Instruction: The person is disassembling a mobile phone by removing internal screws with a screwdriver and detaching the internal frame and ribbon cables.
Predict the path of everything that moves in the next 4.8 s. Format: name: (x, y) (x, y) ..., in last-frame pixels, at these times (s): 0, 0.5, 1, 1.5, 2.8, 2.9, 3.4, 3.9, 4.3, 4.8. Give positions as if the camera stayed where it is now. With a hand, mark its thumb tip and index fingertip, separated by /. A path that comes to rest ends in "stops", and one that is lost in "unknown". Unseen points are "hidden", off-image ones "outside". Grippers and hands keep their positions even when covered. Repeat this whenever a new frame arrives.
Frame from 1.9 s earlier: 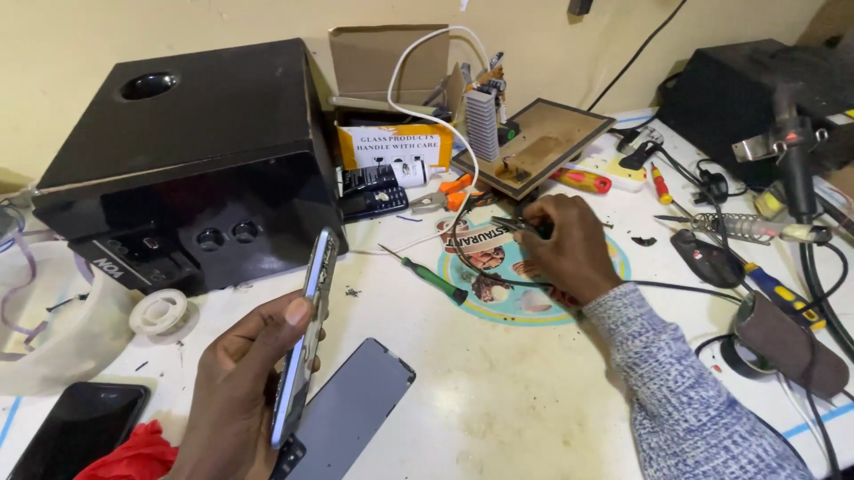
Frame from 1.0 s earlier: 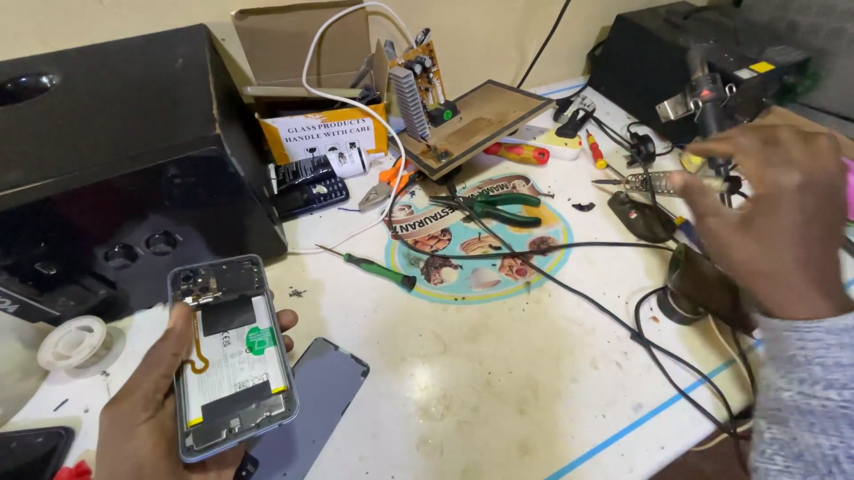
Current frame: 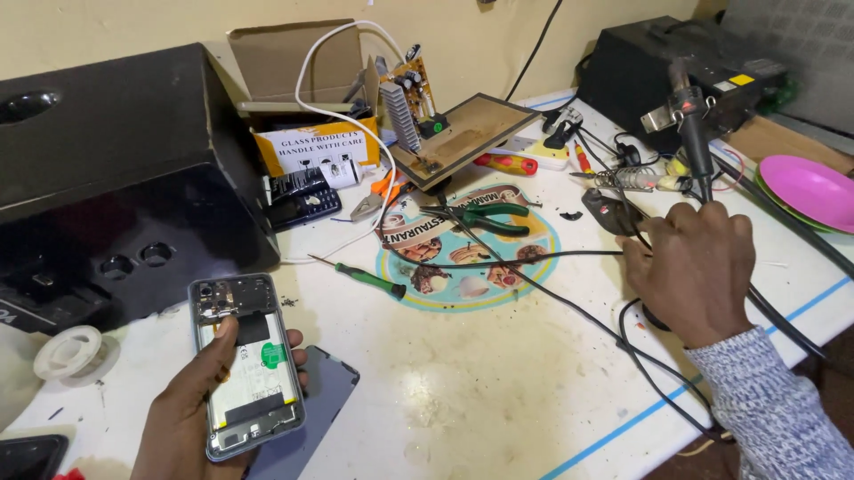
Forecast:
opened smartphone body: (246, 365) (245, 364) (237, 366) (233, 367) (245, 364) (246, 365) (246, 363) (228, 345) (191, 342) (199, 342)
brown rectangular pad: (692, 293) (692, 293) (677, 291) (731, 240) (533, 307) stops
thin black cable: (594, 253) (545, 257) (559, 257) stops
left hand: (227, 323)/(276, 323) (226, 323)/(272, 323) (212, 330)/(255, 329) (218, 325)/(261, 329) (236, 325)/(269, 322) (238, 324)/(267, 318) (238, 324)/(269, 320) (200, 309)/(246, 294) (129, 309)/(209, 284) (139, 307)/(224, 286)
right hand: (630, 238)/(650, 232) (546, 205)/(544, 194) (661, 311)/(649, 252) (764, 246)/(754, 242) (630, 237)/(636, 233) (636, 236)/(642, 232) (652, 238)/(662, 237) (681, 167)/(656, 157) (557, 220)/(537, 211) (632, 222)/(637, 215)

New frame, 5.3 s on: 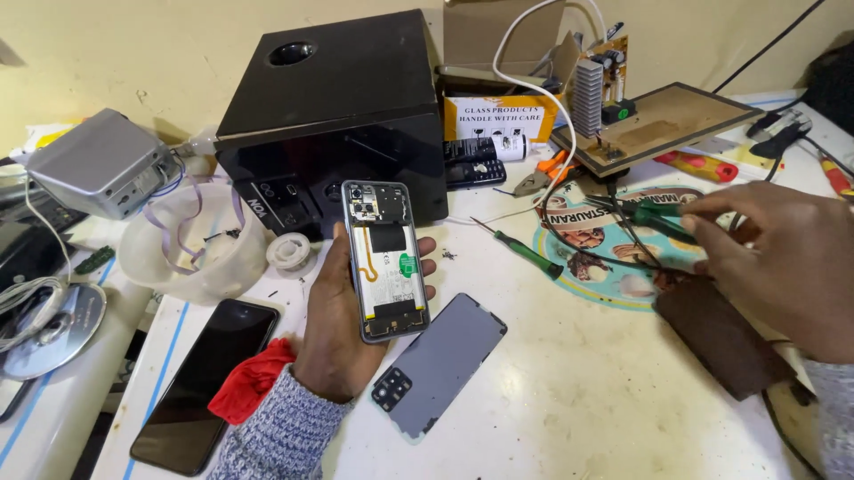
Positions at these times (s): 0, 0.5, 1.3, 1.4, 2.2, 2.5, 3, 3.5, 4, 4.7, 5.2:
small green screwdriver: (522, 249) (522, 249) (522, 249) (522, 249) (550, 201) (512, 269) (480, 304) (479, 305) (479, 306) (474, 303) (477, 298)
left hand: (335, 227)/(401, 213) (370, 227)/(389, 242) (369, 231)/(385, 249) (374, 233)/(394, 246) (331, 227)/(415, 222) (325, 230)/(407, 223) (330, 227)/(403, 225) (329, 227)/(403, 225) (343, 234)/(405, 229) stops
right hand: (691, 215)/(691, 208) (433, 320)/(422, 316) (417, 353)/(412, 327) (423, 352)/(419, 332) (565, 202)/(560, 193) (497, 280)/(513, 263) (467, 313)/(469, 295) (465, 315)/(467, 295) (472, 304)/(469, 306) (473, 314)/(457, 312) (460, 323)/(455, 271)

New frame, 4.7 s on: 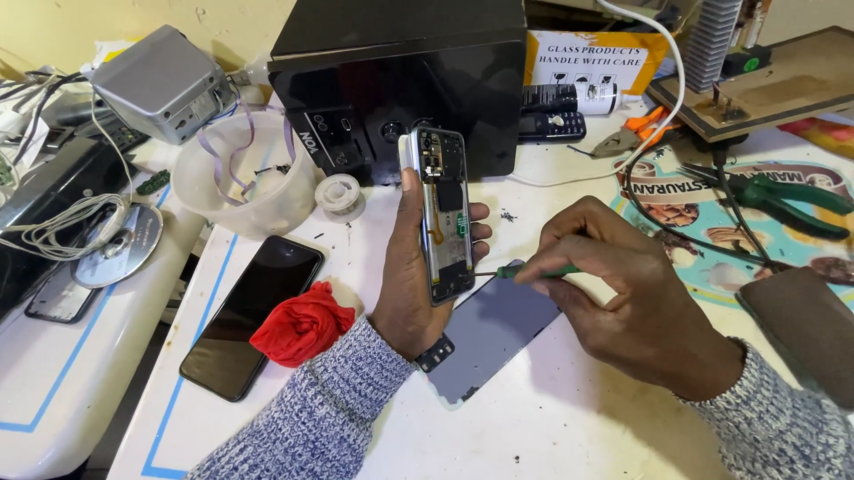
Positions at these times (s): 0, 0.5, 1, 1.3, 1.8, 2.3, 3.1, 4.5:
small green screwdriver: (538, 271) (542, 266) (538, 267) (540, 263) (539, 260) (542, 262) (543, 264) (564, 220)
left hand: (402, 178)/(463, 178) (401, 179)/(461, 174) (398, 179)/(457, 172) (395, 181)/(449, 167) (397, 180)/(453, 168) (396, 182)/(454, 168) (395, 179)/(448, 164) (385, 164)/(466, 160)
right hand: (534, 282)/(517, 278) (518, 291)/(520, 232) (541, 256)/(542, 269) (516, 284)/(526, 244) (531, 266)/(525, 254) (522, 264)/(527, 241) (523, 271)/(522, 252) (557, 225)/(524, 214)

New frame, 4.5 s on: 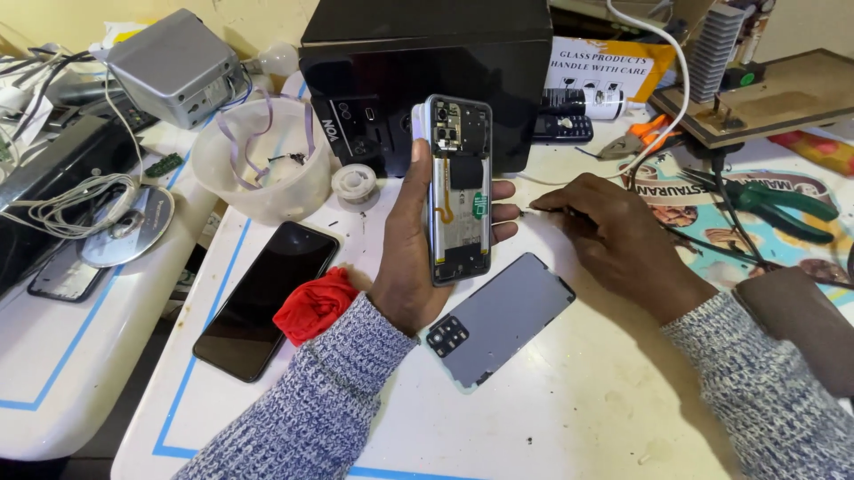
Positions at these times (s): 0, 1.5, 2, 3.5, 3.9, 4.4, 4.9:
opened smartphone body: (459, 191) (442, 186) (447, 187) (449, 193) (449, 194) (452, 193) (458, 195)
small green screwdriver: (576, 213) (578, 217) (571, 220) (553, 259) (548, 260) (528, 263) (552, 264)
left hand: (416, 148)/(490, 150) (395, 148)/(465, 146) (399, 147)/(476, 147) (402, 156)/(481, 165) (403, 156)/(482, 167) (413, 158)/(479, 169) (420, 158)/(484, 169)
right hand: (568, 219)/(537, 207) (557, 224)/(528, 211) (552, 228)/(522, 213) (558, 268)/(551, 242) (556, 268)/(545, 244) (551, 272)/(528, 259) (531, 288)/(537, 237)

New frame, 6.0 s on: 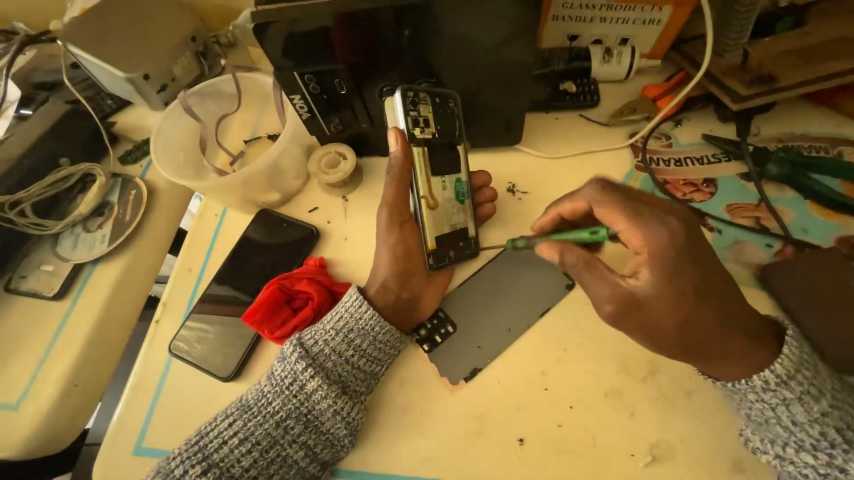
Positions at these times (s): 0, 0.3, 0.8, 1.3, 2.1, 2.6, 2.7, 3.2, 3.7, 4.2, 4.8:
opened smartphone body: (438, 177) (438, 179) (438, 179) (432, 179) (425, 179) (436, 174) (430, 173) (409, 171) (386, 161) (425, 172) (464, 193)
small green screwdriver: (554, 239) (554, 237) (572, 228) (593, 204) (597, 190) (568, 203) (569, 192) (570, 198) (562, 175) (518, 197) (571, 231)
left hand: (391, 138)/(473, 148) (389, 137)/(471, 153) (387, 139)/(470, 151) (383, 139)/(467, 151) (374, 136)/(457, 148) (386, 134)/(469, 133) (380, 133)/(461, 131) (360, 131)/(426, 127) (328, 125)/(400, 108) (365, 124)/(462, 140) (421, 146)/(500, 161)
right hand: (546, 247)/(543, 236) (553, 248)/(542, 235) (555, 243)/(558, 225) (585, 217)/(601, 203) (589, 198)/(583, 175) (585, 196)/(553, 194) (588, 188)/(563, 187) (568, 209)/(548, 228) (559, 187)/(556, 211) (519, 202)/(519, 215) (565, 239)/(555, 238)

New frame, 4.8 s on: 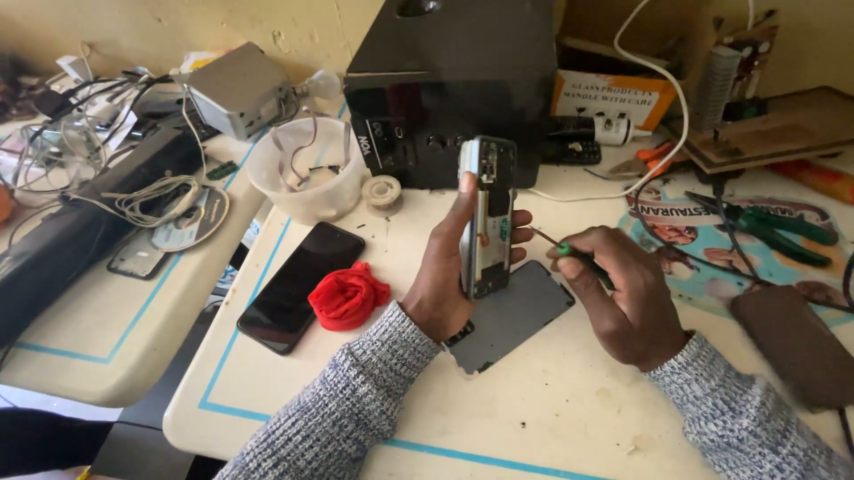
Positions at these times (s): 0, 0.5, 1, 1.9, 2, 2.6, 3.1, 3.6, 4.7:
opened smartphone body: (490, 219) (503, 223) (509, 214) (493, 213) (498, 213) (507, 219) (496, 212) (504, 235) (526, 257)
small green screwdriver: (571, 253) (541, 303) (567, 268) (569, 245) (571, 245) (613, 228) (666, 236) (696, 206) (622, 225)
cracked phone screen: hidden (467, 212) (473, 226) (499, 211) (506, 209) (560, 189) (639, 227) (621, 250) (585, 286)
left hand: (462, 180)/(518, 198) (501, 192)/(506, 219) (494, 205)/(482, 205) (451, 181)/(525, 206) (461, 184)/(527, 196) (473, 184)/(548, 206) (458, 179)/(534, 185) (525, 220)/(513, 196) (514, 219)/(526, 211)
right hand: (566, 258)/(559, 259) (508, 303)/(514, 262) (550, 269)/(543, 246) (545, 259)/(539, 251) (539, 270)/(553, 254) (580, 258)/(599, 231) (591, 263)/(612, 247) (625, 236)/(603, 217) (593, 236)/(580, 250)

